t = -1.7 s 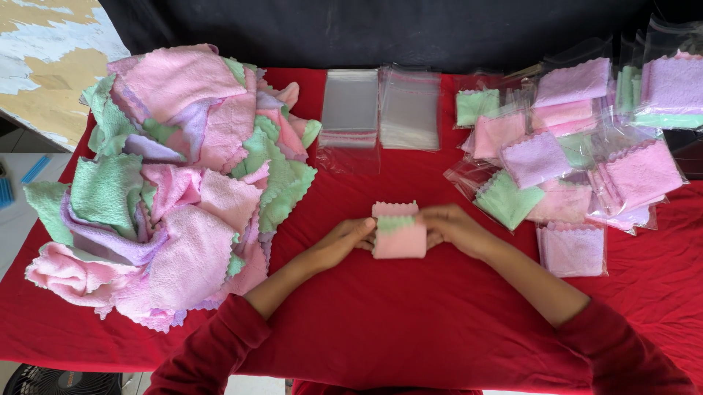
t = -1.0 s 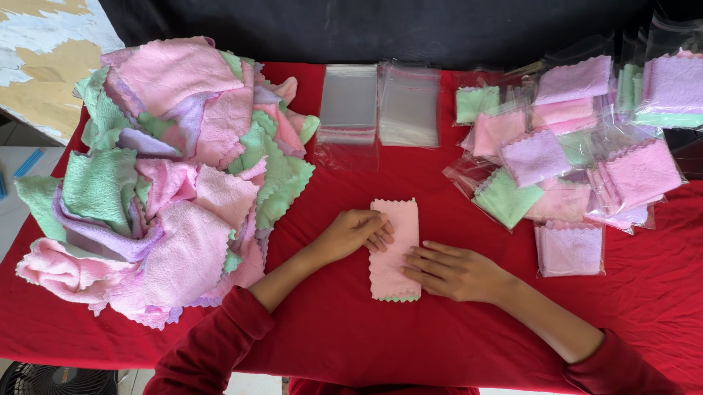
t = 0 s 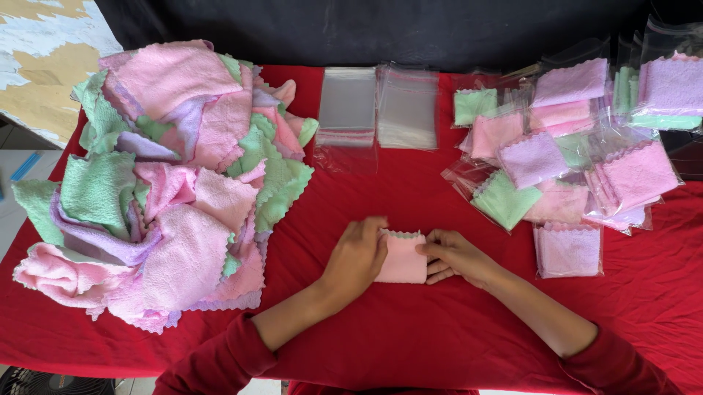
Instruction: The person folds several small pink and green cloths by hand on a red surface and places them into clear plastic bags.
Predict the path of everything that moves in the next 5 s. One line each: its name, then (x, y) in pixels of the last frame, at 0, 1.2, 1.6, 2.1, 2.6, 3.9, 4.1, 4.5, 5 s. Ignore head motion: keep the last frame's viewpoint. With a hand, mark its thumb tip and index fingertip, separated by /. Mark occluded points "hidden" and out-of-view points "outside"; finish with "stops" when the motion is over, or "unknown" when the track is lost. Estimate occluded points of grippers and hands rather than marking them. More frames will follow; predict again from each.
pink cloth with green backing: (401, 258) (402, 249) (402, 249) (402, 249) (402, 249) (410, 260) (461, 176) (439, 208) (421, 240)
clear plastic bag: hidden (404, 104) (408, 111) (401, 190) (409, 191) (394, 225) (396, 229) (397, 244) (398, 265)
left hand: (384, 237)/(384, 223) (417, 278)/(415, 224) (409, 260)/(416, 227) (378, 221)/(389, 191) (363, 204)/(360, 180) (381, 228)/(392, 201) (383, 232)/(396, 203) (390, 245)/(406, 215) (394, 246)/(411, 224)
right hand: (416, 247)/(418, 252) (430, 134)/(434, 129) (438, 122)/(433, 117) (440, 226)/(437, 210) (445, 229)/(446, 210) (423, 266)/(407, 241) (459, 191)/(469, 176) (453, 221)/(454, 205) (435, 254)/(428, 236)

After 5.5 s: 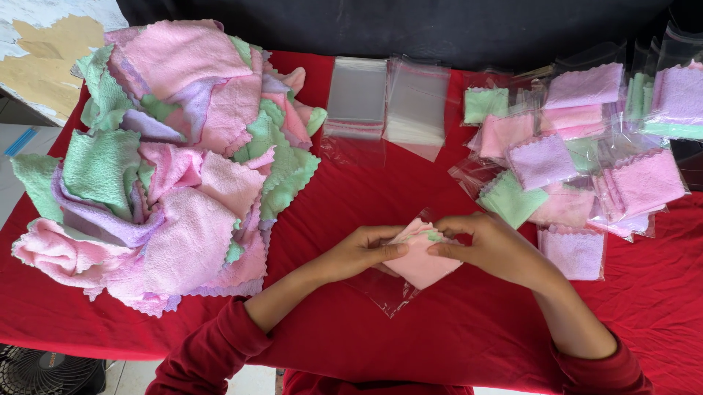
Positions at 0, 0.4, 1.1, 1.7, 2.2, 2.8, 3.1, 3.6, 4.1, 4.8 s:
pink cloth with green backing: (422, 255) (402, 272) (392, 228) (394, 216) (406, 224) (642, 130) (605, 149) (605, 161) stops
clear plastic bag: (406, 269) (404, 270) (407, 231) (414, 206) (401, 205) (646, 102) (599, 133) (600, 147) stops
green and lavender cloth: (101, 171) (101, 171) (101, 171) (101, 171) (101, 171) (101, 171) (101, 171) (101, 171) (101, 171) (122, 173)
left hand: (406, 250)/(422, 228) (404, 250)/(423, 231) (391, 238)/(393, 205) (378, 215)/(373, 193) (373, 206)/(378, 199) (417, 308)/(429, 253) (417, 305)/(426, 254) (416, 306)/(424, 255) (411, 304)/(407, 244) (120, 145)/(106, 136)
right hand: (433, 252)/(426, 243) (419, 266)/(412, 261) (416, 238)/(415, 232) (414, 221)/(416, 196) (419, 221)/(428, 179) (661, 128)/(676, 112) (641, 143)/(626, 128) (630, 137)/(632, 123) (428, 251)/(423, 224) (415, 267)/(406, 238)

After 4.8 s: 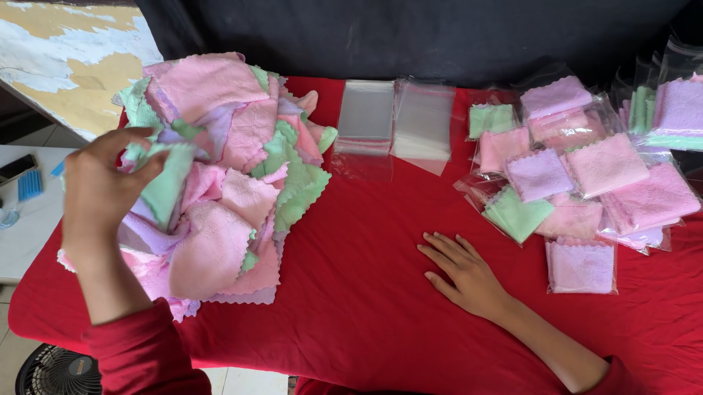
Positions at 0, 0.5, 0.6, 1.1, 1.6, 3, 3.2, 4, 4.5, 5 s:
green and lavender cloth: (163, 181) (444, 289) (446, 297) (441, 269) (420, 327) (410, 271) (410, 268) (441, 272) (442, 273) (416, 271)
left hand: (162, 157)/(151, 149) (457, 230)/(458, 218) (467, 227)/(478, 215) (390, 251)/(388, 235) (327, 298)/(332, 293) (373, 253)/(350, 219) (350, 256)/(320, 254) (439, 268)/(435, 253) (432, 281)/(434, 253) (418, 239)/(410, 240)
right hand: (428, 275)/(419, 247) (437, 275)/(431, 250) (449, 263)/(439, 246) (506, 233)/(503, 235) (554, 328)/(538, 331) (439, 271)/(442, 239) (467, 268)/(481, 242) (483, 267)/(490, 278) (481, 269)/(485, 281) (416, 262)/(420, 263)

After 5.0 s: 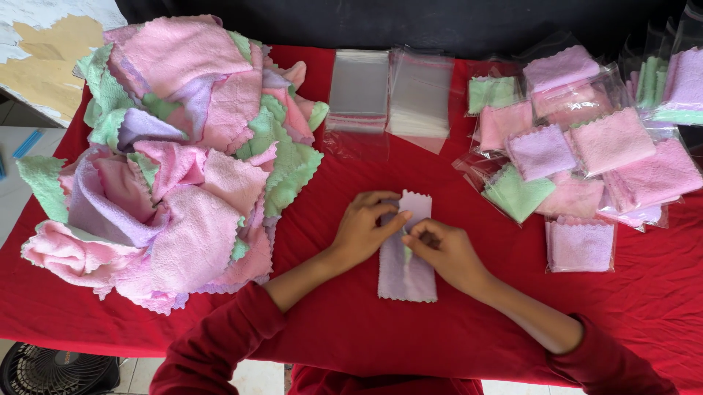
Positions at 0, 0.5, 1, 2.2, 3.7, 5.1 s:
clear plastic bag: hidden hidden hidden hidden (435, 201) (373, 214)
left hand: (409, 217)/(399, 218) (396, 209)/(387, 190) (396, 281)/(419, 231) (416, 262)/(422, 220) (389, 214)/(392, 207) (365, 202)/(396, 198)
right hand: (406, 240)/(410, 242) (421, 311)/(403, 270) (425, 308)/(404, 296) (426, 222)/(423, 211) (464, 245)/(462, 245) (418, 209)/(415, 205)

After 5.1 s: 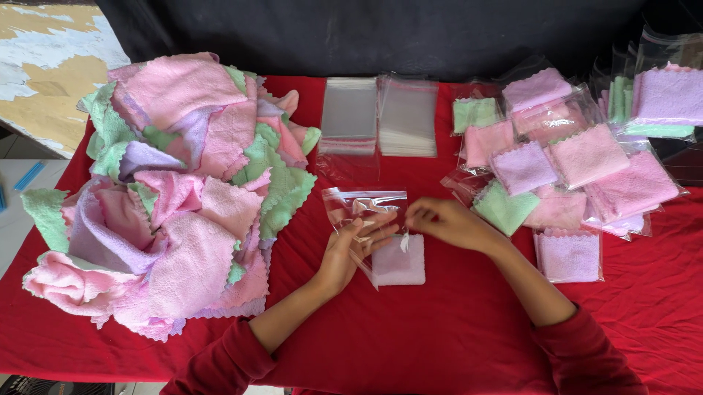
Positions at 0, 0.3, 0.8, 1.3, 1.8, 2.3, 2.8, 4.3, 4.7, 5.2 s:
green and lavender cloth: (399, 260) (402, 269) (461, 192) (423, 212) (423, 225) (419, 241) (411, 233) (384, 293) (397, 211) (388, 217)
clear plastic bag: (366, 228) (373, 235) (395, 244) (384, 263) (391, 264) (392, 273) (394, 263) (386, 290) (398, 210) (392, 217)
left hand: (357, 218)/(387, 212) (380, 229)/(395, 221) (393, 241)/(402, 218) (382, 237)/(404, 226) (377, 228)/(400, 218) (388, 254)/(388, 208) (394, 260)/(380, 215) (396, 273)/(404, 213) (329, 205)/(343, 174) (370, 240)/(368, 199)
right hand: (409, 222)/(406, 219) (402, 263)/(401, 247) (478, 195)/(513, 149) (435, 217)/(441, 173) (432, 227)/(428, 177) (424, 243)/(410, 194) (405, 240)/(405, 195) (400, 281)/(389, 271) (427, 213)/(426, 198) (416, 217)/(420, 202)

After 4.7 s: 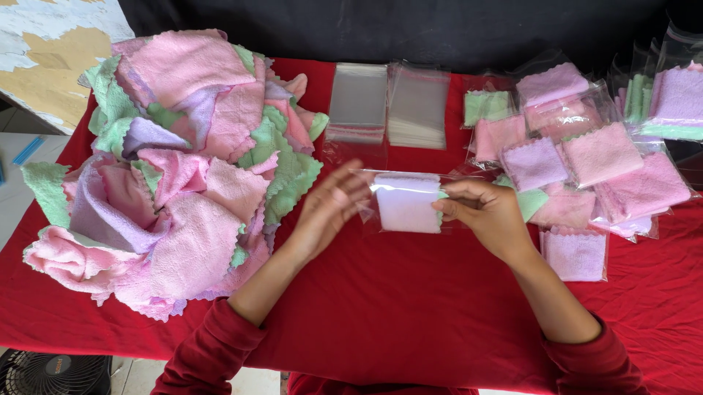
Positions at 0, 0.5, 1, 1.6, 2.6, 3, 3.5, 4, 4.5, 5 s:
green and lavender cloth: (409, 203) (401, 208) (405, 208) (383, 213) (388, 222) (391, 213) (634, 110) (600, 108) (607, 105) (607, 105)
clear plastic bag: (409, 202) (403, 208) (408, 208) (398, 212) (397, 199) (383, 193) (636, 82) (601, 95) stops
left hand: (341, 193)/(355, 162) (380, 230)/(380, 189) (372, 224)/(377, 184) (378, 222)/(375, 205) (368, 204)/(363, 204) (361, 200)/(361, 195) (421, 278)/(430, 242) (420, 277)/(429, 247) (402, 260)/(408, 240) (253, 190)/(242, 191)
right hand: (439, 206)/(439, 191) (428, 210)/(432, 194) (436, 208)/(438, 193) (429, 218)/(416, 206) (413, 212)/(403, 200) (411, 224)/(410, 204) (671, 112)/(682, 92) (633, 111)/(637, 93) (425, 252)/(416, 228) (426, 252)/(416, 229)

